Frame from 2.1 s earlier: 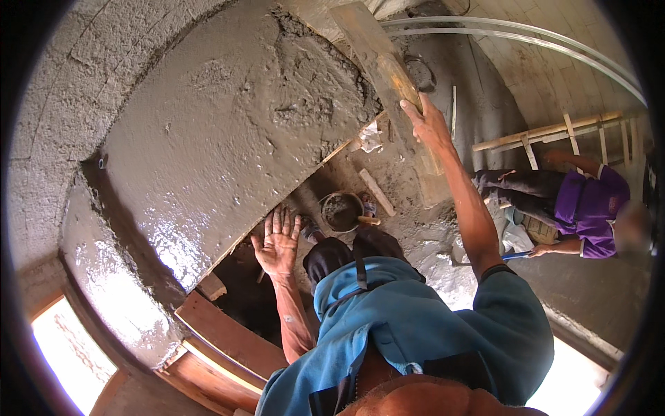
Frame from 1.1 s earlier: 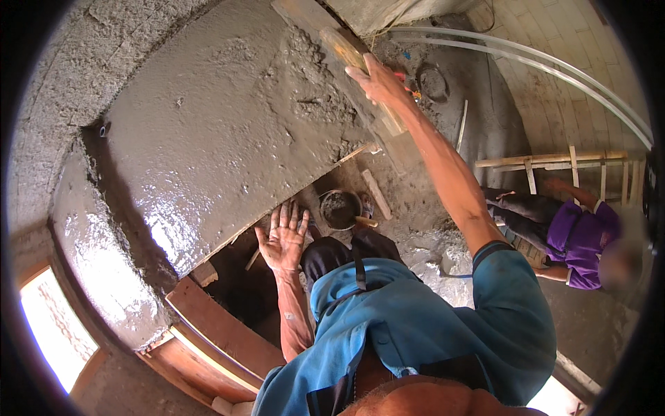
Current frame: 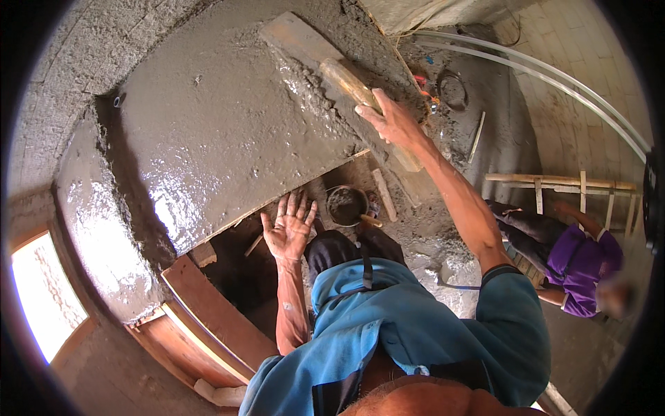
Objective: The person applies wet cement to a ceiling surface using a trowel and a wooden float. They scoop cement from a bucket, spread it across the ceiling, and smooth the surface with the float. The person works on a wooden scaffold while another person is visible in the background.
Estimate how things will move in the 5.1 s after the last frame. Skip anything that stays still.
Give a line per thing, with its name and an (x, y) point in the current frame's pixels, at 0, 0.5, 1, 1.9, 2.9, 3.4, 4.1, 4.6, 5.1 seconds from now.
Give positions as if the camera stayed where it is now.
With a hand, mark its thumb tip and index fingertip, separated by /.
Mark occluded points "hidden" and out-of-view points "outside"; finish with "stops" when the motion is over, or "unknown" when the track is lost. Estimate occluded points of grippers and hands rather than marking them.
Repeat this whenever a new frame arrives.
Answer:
long wooden float with handle: (356, 96) (368, 121) (261, 120) (287, 78) (377, 87) (417, 82) (400, 71) (435, 145) (460, 188)
right hand: (359, 110)/(375, 96) (388, 153)/(400, 132) (256, 134)/(275, 110) (286, 85)/(305, 79) (387, 82)/(387, 88) (415, 89)/(426, 90) (398, 75)/(411, 72) (441, 170)/(451, 158) (468, 214)/(470, 209)

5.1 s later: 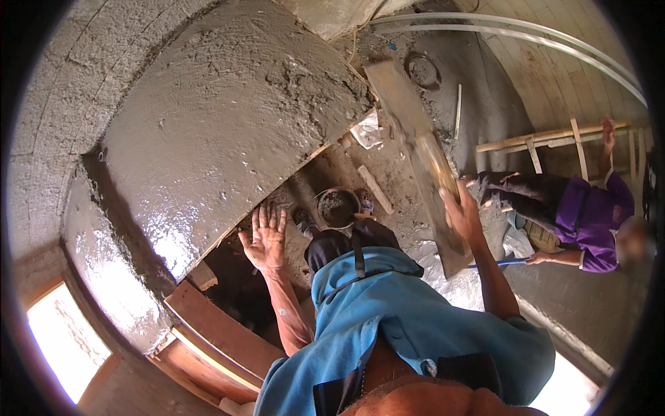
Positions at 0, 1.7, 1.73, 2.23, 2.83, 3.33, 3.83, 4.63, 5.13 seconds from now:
long wooden float with handle: (428, 166) (433, 145) (429, 142) (385, 127) (394, 118) (329, 57) (302, 39) (251, 99) (307, 51)
right hand: (441, 192)/(446, 186) (443, 161)/(442, 157) (439, 159)/(439, 154) (394, 143)/(405, 131) (405, 135)/(406, 133) (320, 52)/(332, 56) (287, 37)/(308, 36) (232, 96)/(261, 75) (287, 48)/(312, 45)

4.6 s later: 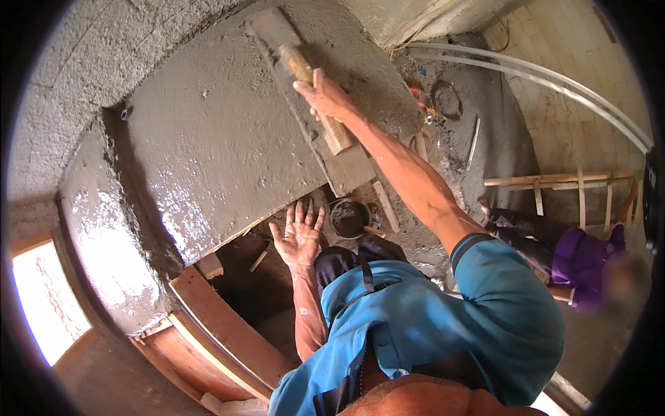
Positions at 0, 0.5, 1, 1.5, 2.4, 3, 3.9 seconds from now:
long wooden float with handle: (308, 94) (372, 62) (308, 75) (229, 139) (224, 121) (297, 76) (354, 25)
right hand: (293, 86)/(319, 74) (358, 55)/(375, 57) (296, 67)/(317, 65) (216, 139)/(237, 128) (210, 118)/(225, 113) (282, 67)/(297, 69) (381, 25)/(376, 2)

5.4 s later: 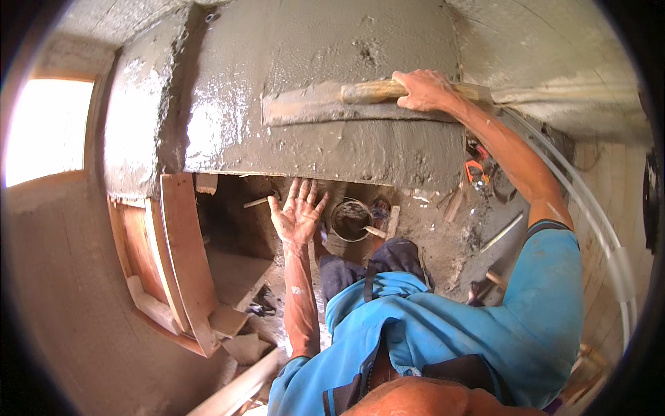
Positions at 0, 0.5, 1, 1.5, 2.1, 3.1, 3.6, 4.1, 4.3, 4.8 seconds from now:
long wooden float with handle: (379, 101) (383, 148) (462, 146) (374, 143) (363, 124) (372, 84) (304, 104) (352, 51) (346, 26) (303, 38)
left hand: (271, 196)/(299, 177) (278, 184)/(308, 172) (231, 179)/(259, 168) (234, 181)/(260, 169) (233, 180)/(262, 170) (233, 182)/(263, 173) (235, 182)/(267, 173) (234, 182)/(268, 174) (232, 183)/(267, 175) (231, 185)/(258, 177)
right hand: (405, 100)/(406, 84) (414, 171)/(431, 143) (456, 136)/(467, 140) (362, 138)/(384, 138) (349, 142)/(397, 130) (355, 67)/(385, 76) (289, 102)/(322, 102) (338, 56)/(385, 40) (332, 27)/(366, 19) (302, 34)/(329, 28)

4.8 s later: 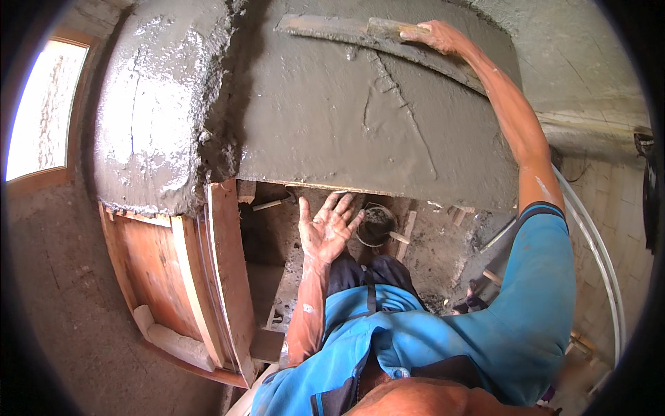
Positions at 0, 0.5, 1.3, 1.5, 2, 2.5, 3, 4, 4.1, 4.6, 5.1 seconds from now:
long wooden float with handle: (395, 42) (419, 139) (497, 156) (498, 145) (272, 116) (272, 98) (340, 84) (480, 119) (493, 127) (365, 83) (339, 74)
left hand: (303, 199)/(340, 192) (308, 201)/(340, 186) (298, 194)/(331, 181) (268, 194)/(298, 176) (261, 203)/(276, 184) (272, 204)/(284, 186) (271, 201)/(283, 180) (268, 201)/(280, 178) stops
right hand: (404, 40)/(418, 39) (442, 144)/(458, 136) (499, 173)/(502, 164) (503, 138)/(495, 131) (254, 95)/(267, 98) (254, 79)/(276, 75) (326, 61)/(334, 68) (483, 98)/(482, 101) (498, 106)/(495, 109) (352, 61)/(356, 63) (324, 48)/(330, 54)

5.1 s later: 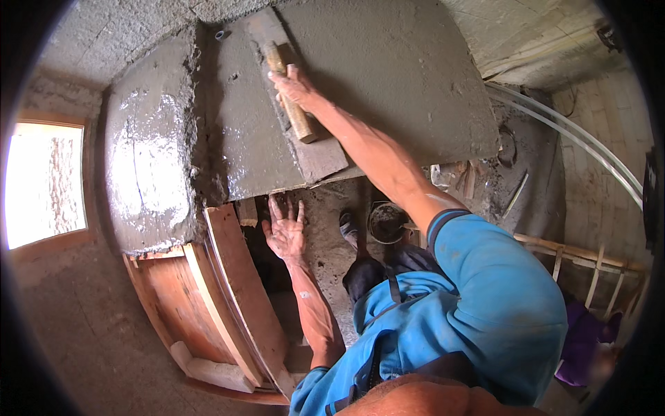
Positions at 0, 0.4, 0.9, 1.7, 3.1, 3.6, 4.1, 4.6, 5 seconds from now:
long wooden float with handle: (291, 89) (358, 84) (442, 72) (520, 98) (462, 172) (332, 185) (445, 205) (491, 284) (445, 276)
left hand: (263, 218)/(271, 195) (261, 220)/(269, 196) (259, 217)/(265, 193) (261, 217)/(265, 192) (298, 233)/(312, 227) unknown
right hand: (270, 72)/(279, 75) (344, 64)/(351, 69) (434, 51)/(436, 55) (521, 82)/(518, 86) (467, 205)/(472, 187) (336, 203)/(346, 189) (439, 200)/(452, 193) (487, 285)/(492, 287) (440, 280)/(442, 281)

